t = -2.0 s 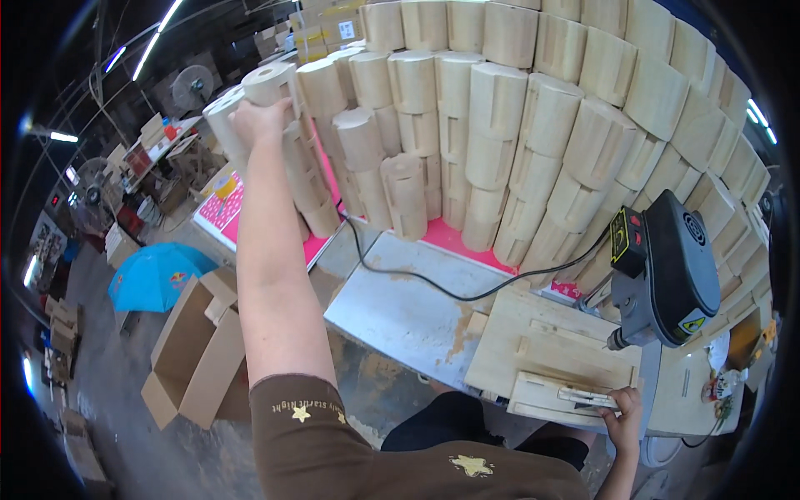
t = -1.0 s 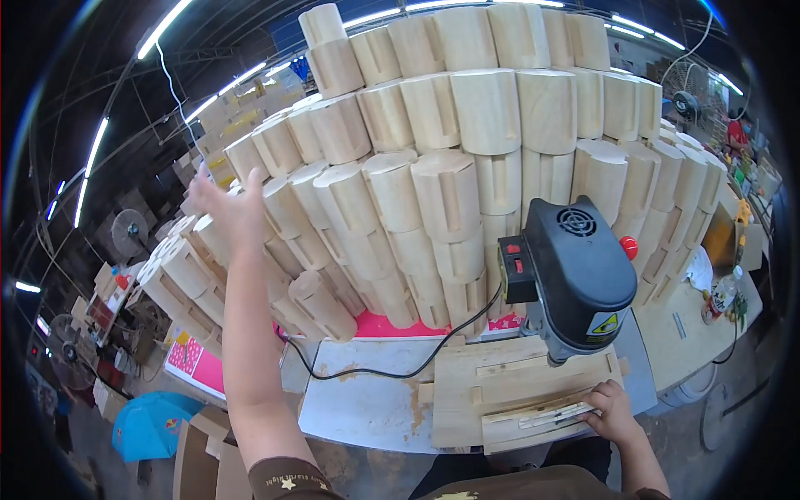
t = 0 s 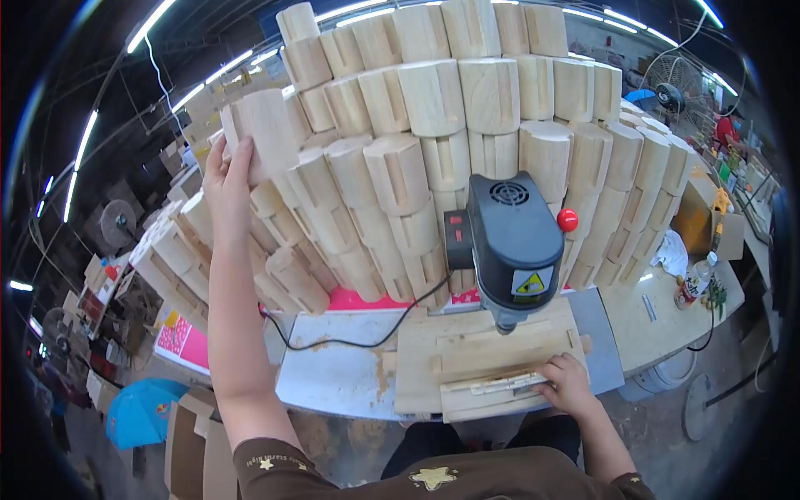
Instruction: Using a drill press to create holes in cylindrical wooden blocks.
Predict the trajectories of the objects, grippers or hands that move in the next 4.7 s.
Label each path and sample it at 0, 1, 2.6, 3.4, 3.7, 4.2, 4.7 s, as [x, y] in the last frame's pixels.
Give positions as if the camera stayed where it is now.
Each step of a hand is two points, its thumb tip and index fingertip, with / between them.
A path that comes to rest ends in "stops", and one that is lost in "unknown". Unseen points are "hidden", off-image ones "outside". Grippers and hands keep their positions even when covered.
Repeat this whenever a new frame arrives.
cylindrical wooden block: [261, 131] [442, 406] [487, 344] stops
wooden drilling jig: [496, 392] [507, 394] [514, 347] stops
left hand: [248, 144]/[237, 137] [442, 393]/[446, 379] [468, 375]/[460, 349] stops
right hand: [537, 391]/[539, 373] [540, 379]/[538, 362] [553, 327]/[562, 308] outside unknown

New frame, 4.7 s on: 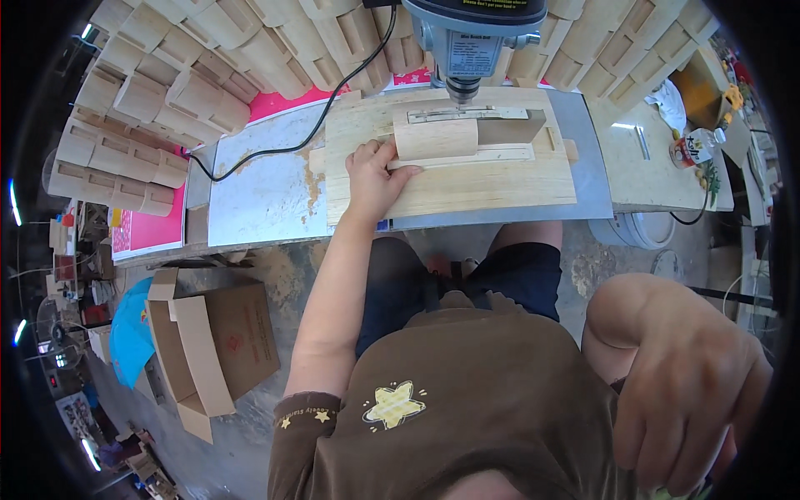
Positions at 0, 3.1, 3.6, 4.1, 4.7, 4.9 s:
drill press lever with red knob: hidden outside outside [551, 53] [536, 82] [554, 62]

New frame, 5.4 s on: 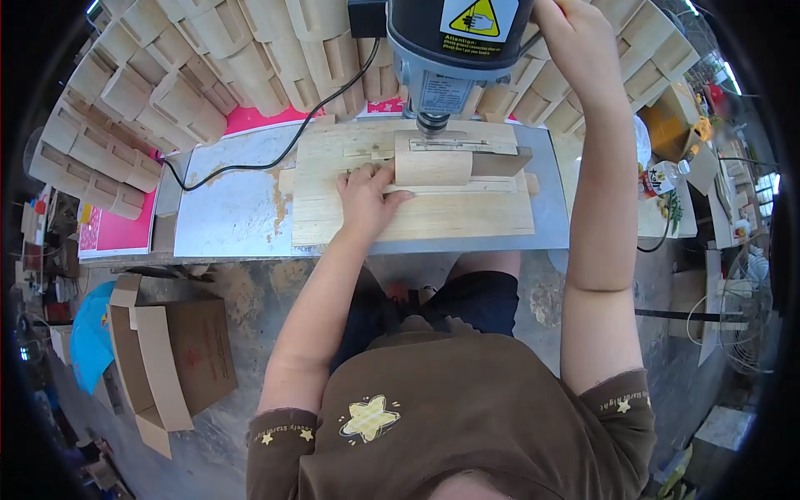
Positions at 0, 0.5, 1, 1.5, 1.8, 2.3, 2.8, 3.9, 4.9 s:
cylindrical wooden block: [432, 160] [434, 161] [432, 161] [432, 160] [389, 187] [343, 241] [422, 215] [407, 164] [407, 165]
wooden drilling jig: [465, 166] [466, 168] [465, 168] [464, 167] [448, 195] [426, 236] [447, 225] [439, 171] [439, 172]
drill press lever with red knob: [534, 39] [510, 114] [532, 85] [534, 10] hidden hidden hidden hidden hidden
left hand: [411, 196]/[402, 164] [407, 198]/[398, 165] [406, 197]/[395, 168] [417, 189]/[402, 166] [366, 213]/[361, 193] [315, 228]/[313, 245] [378, 210]/[380, 218] [380, 202]/[372, 168] [381, 202]/[372, 172]
right hand: outside/[546, 18] [505, 148]/[500, 146] [544, 66]/[537, 70] [507, 115]/[500, 97] [497, 184]/[498, 167] [472, 222]/[478, 198] [479, 220]/[487, 195] [527, 92]/[538, 73] [498, 153]/[495, 145]

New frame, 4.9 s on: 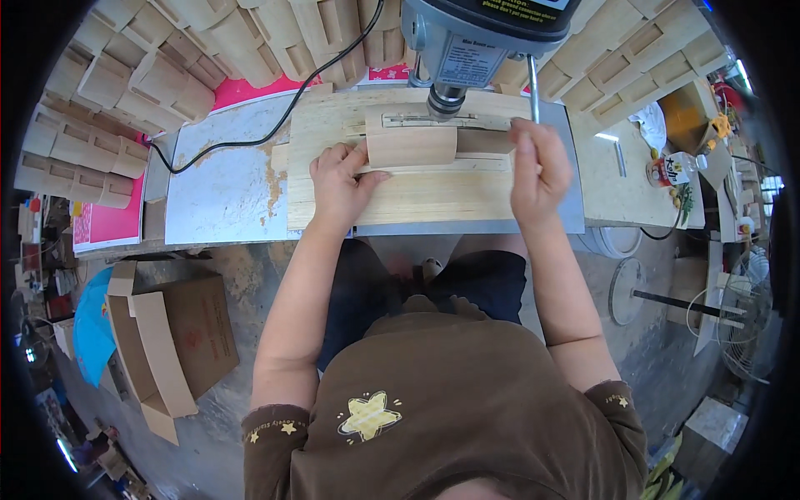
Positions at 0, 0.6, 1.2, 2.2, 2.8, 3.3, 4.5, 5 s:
cylindrical wooden block: [411, 137] [436, 136] [440, 135] [440, 135] [440, 131] [297, 181] [438, 160] [409, 136]
wooden drilling jig: [448, 146] [471, 144] [476, 144] [476, 143] [477, 140] [454, 178] [460, 180] [444, 145]
left hand: [383, 178]/[373, 145] [403, 174]/[391, 140] [410, 172]/[399, 140] [411, 174]/[398, 141] [424, 164]/[406, 135] [281, 192]/[274, 194] [412, 221]/[391, 179] [384, 178]/[365, 135]
right hand: [519, 133]/[515, 123] outside [591, 36]/[586, 51] [566, 89]/[559, 96] [519, 118]/[521, 82] [507, 170]/[511, 148] [502, 172]/[511, 146] [472, 141]/[479, 110]

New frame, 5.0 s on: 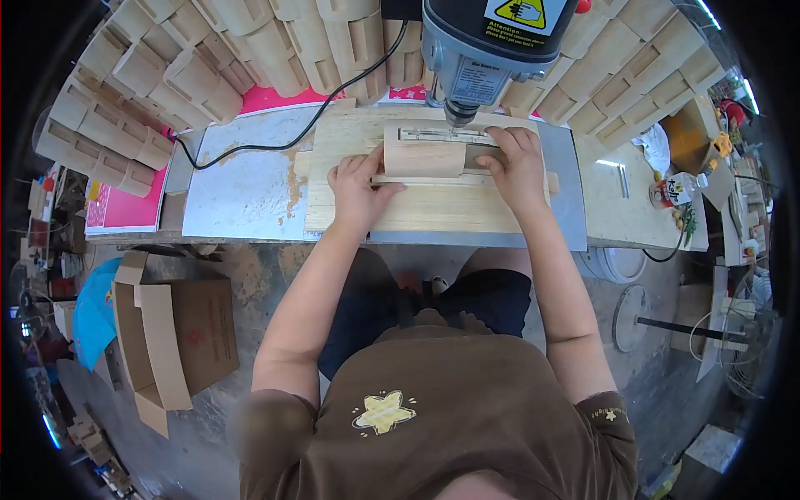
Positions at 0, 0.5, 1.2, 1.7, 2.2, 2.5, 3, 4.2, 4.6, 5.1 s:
cylindrical wooden block: [425, 151] [426, 152] [427, 150] [422, 151] [420, 151] [419, 150] [452, 152] [457, 152] [458, 149] [381, 205]
wooden drilling jig: [458, 161] [459, 161] [461, 159] [457, 159] [457, 161] [455, 160] [483, 161] [488, 162] [489, 160] [446, 214]
drill press lever with red knob: [580, 9] [580, 9] [580, 9] [556, 74] [530, 108] [539, 101] [551, 36] [573, 42] [578, 4] [578, 4]
left hand: [399, 190]/[385, 147] [400, 190]/[389, 155] [405, 187]/[395, 155] [400, 188]/[391, 157] [399, 188]/[391, 158] [398, 189]/[389, 157] [425, 186]/[415, 159] [428, 185]/[417, 154] [437, 181]/[425, 155] [359, 240]/[343, 222]
right hand: [483, 159]/[491, 130] [482, 158]/[492, 130] [599, 26]/[605, 13] [583, 54]/[580, 56] [519, 145]/[517, 136] [541, 127]/[540, 125] outside/[565, 0] [586, 10]/[578, 12] [530, 106]/[526, 92] [494, 200]/[502, 180]

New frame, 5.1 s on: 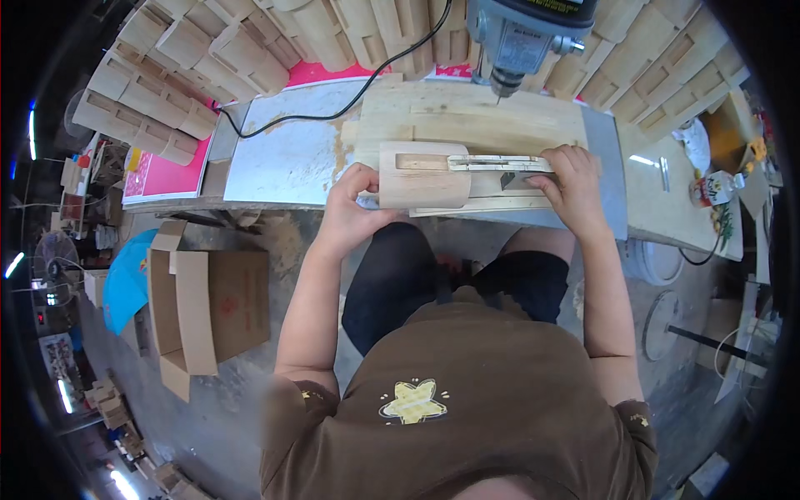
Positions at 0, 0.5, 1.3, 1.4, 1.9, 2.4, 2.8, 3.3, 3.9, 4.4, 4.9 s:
cylindrical wooden block: [424, 175] [407, 199] [316, 170] [333, 162] [399, 188] [269, 167] [275, 169] [194, 162] [194, 146] [194, 146] [201, 130]
wooden drilling jig: [488, 187] [473, 211] [548, 194] [519, 190] [495, 210] [508, 199] [513, 192] [517, 187] [527, 187] [523, 184] [535, 187]
left hand: [400, 208]/[385, 189] [375, 238]/[362, 217] [310, 197]/[304, 185] [304, 177]/[306, 175] [375, 180]/[366, 192] [286, 184]/[266, 167] [298, 184]/[248, 174] [213, 161]/[194, 167] [210, 147]/[189, 154] [212, 143]/[194, 153] [219, 117]/[178, 147]
right hand: [536, 177]/[543, 157] [530, 201]/[538, 176] [595, 199]/[604, 179] [583, 193]/[592, 172] [548, 203]/[557, 181] [557, 203]/[568, 183] [564, 202]/[576, 184] [572, 201]/[583, 183] [573, 206]/[589, 188] stops

